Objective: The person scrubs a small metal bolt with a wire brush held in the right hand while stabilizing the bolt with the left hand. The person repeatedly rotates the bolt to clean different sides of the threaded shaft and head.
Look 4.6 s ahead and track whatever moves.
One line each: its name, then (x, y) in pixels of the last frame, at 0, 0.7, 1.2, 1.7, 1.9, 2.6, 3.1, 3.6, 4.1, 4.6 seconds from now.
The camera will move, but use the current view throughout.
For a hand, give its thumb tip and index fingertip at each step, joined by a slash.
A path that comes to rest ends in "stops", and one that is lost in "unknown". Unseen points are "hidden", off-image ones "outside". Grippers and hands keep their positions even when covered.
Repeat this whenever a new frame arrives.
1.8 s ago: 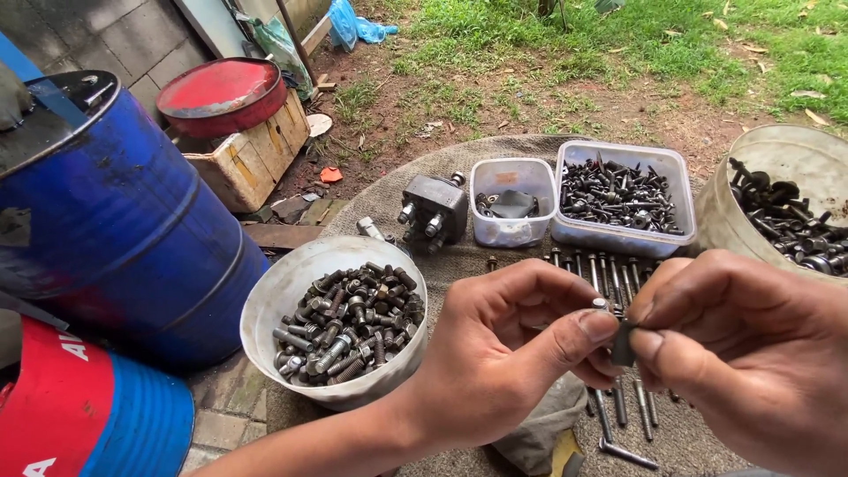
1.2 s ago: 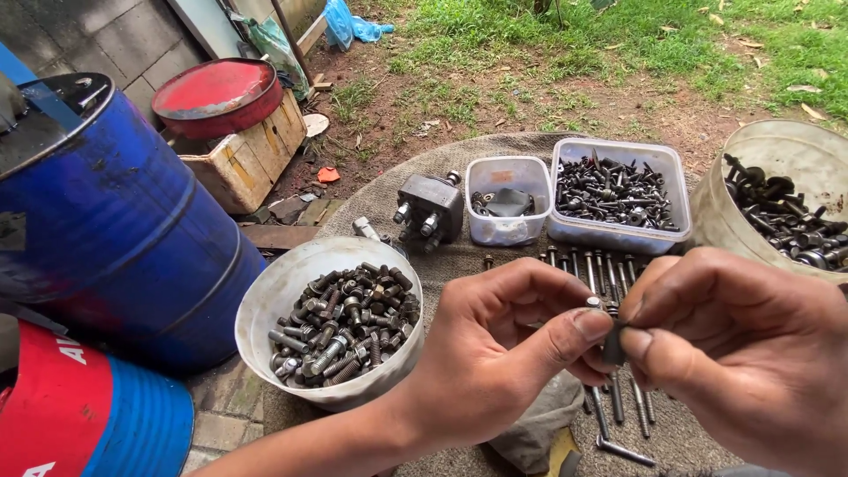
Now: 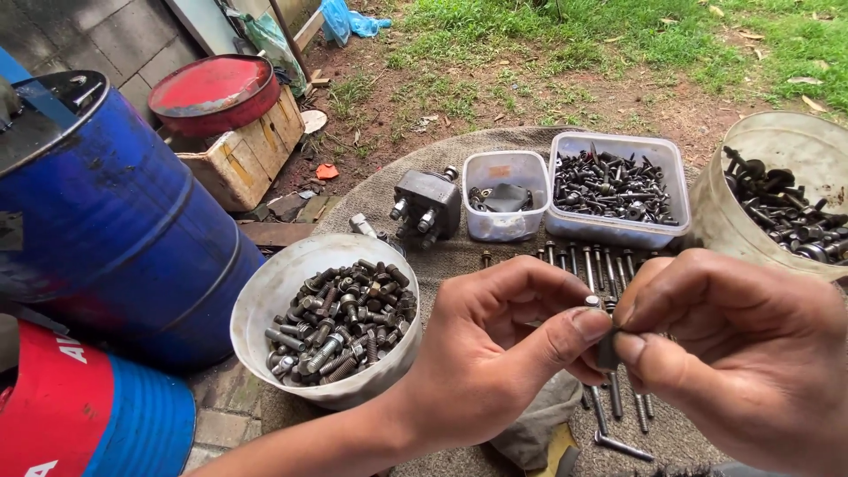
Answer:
small metal bolt: (592, 303) (587, 298) (585, 297) (587, 297) (588, 298) (591, 304) (598, 309) (620, 297) (635, 261) (611, 318)
small dark piece of sandpaper: (607, 348) (609, 339) (613, 335) (612, 331) (611, 331) (609, 338) (623, 310) (650, 300) (681, 289) (627, 343)
left hand: (600, 328)/(594, 314) (597, 322)/(588, 308) (592, 321)/(587, 308) (595, 321)/(590, 308) (592, 324)/(592, 309) (598, 326)/(591, 318) (603, 334)/(598, 322) (613, 312)/(618, 294) (651, 295)/(640, 263) (601, 321)/(606, 304)
right hand: (621, 336)/(635, 336) (620, 329)/(641, 334) (629, 326)/(643, 331) (626, 325)/(645, 323) (622, 322)/(642, 326) (622, 327)/(645, 333) (633, 299)/(656, 309) (676, 303)/(663, 272) (712, 301)/(691, 257) (642, 336)/(637, 318)

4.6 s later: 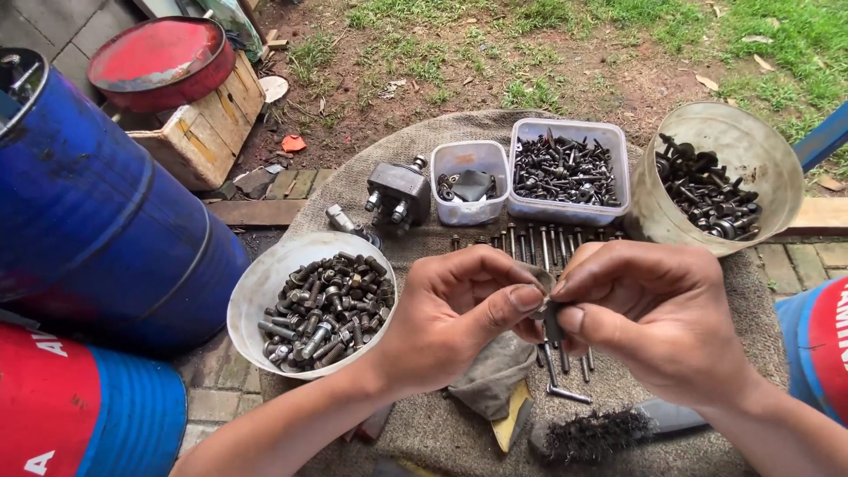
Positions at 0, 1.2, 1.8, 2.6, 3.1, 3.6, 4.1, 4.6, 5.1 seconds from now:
small metal bolt: (541, 305) (539, 317) (540, 313) (539, 314) (538, 319) (538, 326) (539, 319) (537, 323) (535, 328)
left hand: (532, 309)/(539, 293) (539, 313)/(544, 301) (538, 310)/(542, 299) (535, 312)/(542, 296) (537, 314)/(535, 299) (547, 313)/(538, 308) (541, 310)/(536, 303) (532, 302)/(521, 298) (541, 314)/(525, 304)
right hand: (563, 316)/(561, 302) (554, 327)/(568, 324) (557, 318)/(569, 320) (564, 324)/(576, 319) (561, 322)/(573, 317) (555, 326)/(570, 328) (562, 310)/(579, 316) (564, 318)/(553, 319) (528, 324)/(544, 314)

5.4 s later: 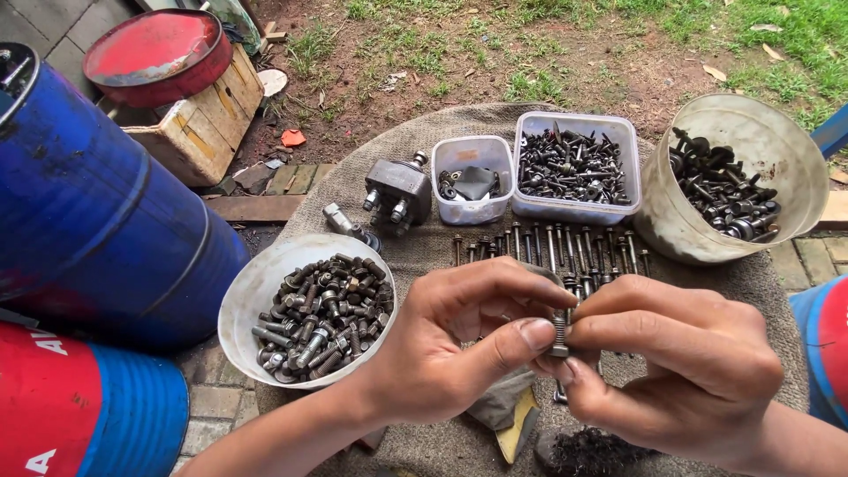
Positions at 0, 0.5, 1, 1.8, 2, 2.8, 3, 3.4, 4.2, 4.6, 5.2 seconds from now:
small metal bolt: (560, 337) (560, 356) (555, 353) (550, 357) (549, 356) (548, 343) (540, 339) (542, 343) (539, 344) (544, 348) (545, 351)
small dark piece of sandpaper: hidden hidden (569, 361) (566, 370) (562, 370) (564, 365) (562, 361) (553, 369) (558, 362) (561, 361) (557, 370)
left hand: (549, 335)/(569, 305) (555, 382)/(564, 327) (543, 367)/(552, 325) (543, 367)/(547, 333) (538, 367)/(545, 331) (534, 357)/(550, 318) (525, 351)/(544, 309) (534, 355)/(543, 320) (538, 358)/(534, 324) (543, 359)/(539, 329) (544, 364)/(540, 336)
right hand: (562, 343)/(570, 339) (562, 364)/(582, 349) (587, 367)/(594, 352) (577, 370)/(585, 358) (572, 366)/(578, 360) (567, 356)/(575, 353) (569, 356)/(574, 347) (558, 364)/(567, 360) (562, 355)/(579, 349) (570, 353)/(584, 351) (562, 363)/(576, 360)

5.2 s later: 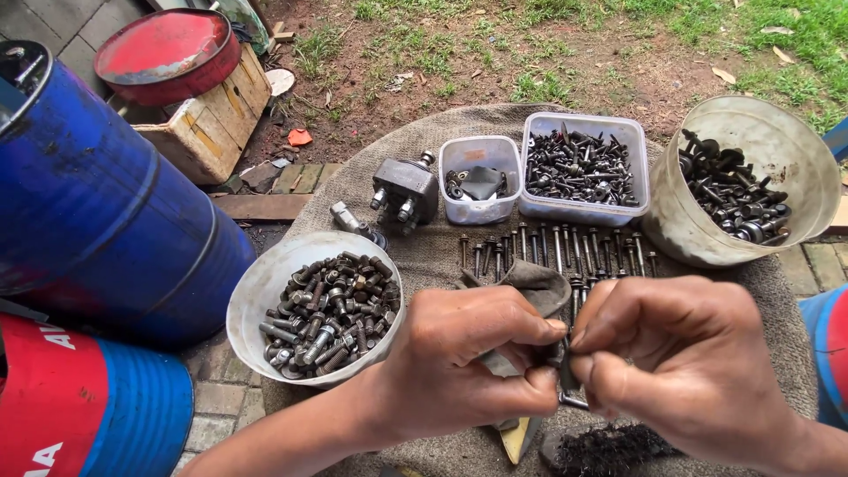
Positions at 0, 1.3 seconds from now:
small dark piece of sandpaper: (567, 370) (583, 355)
right hand: (572, 363)/(586, 360) (590, 347)/(599, 346)

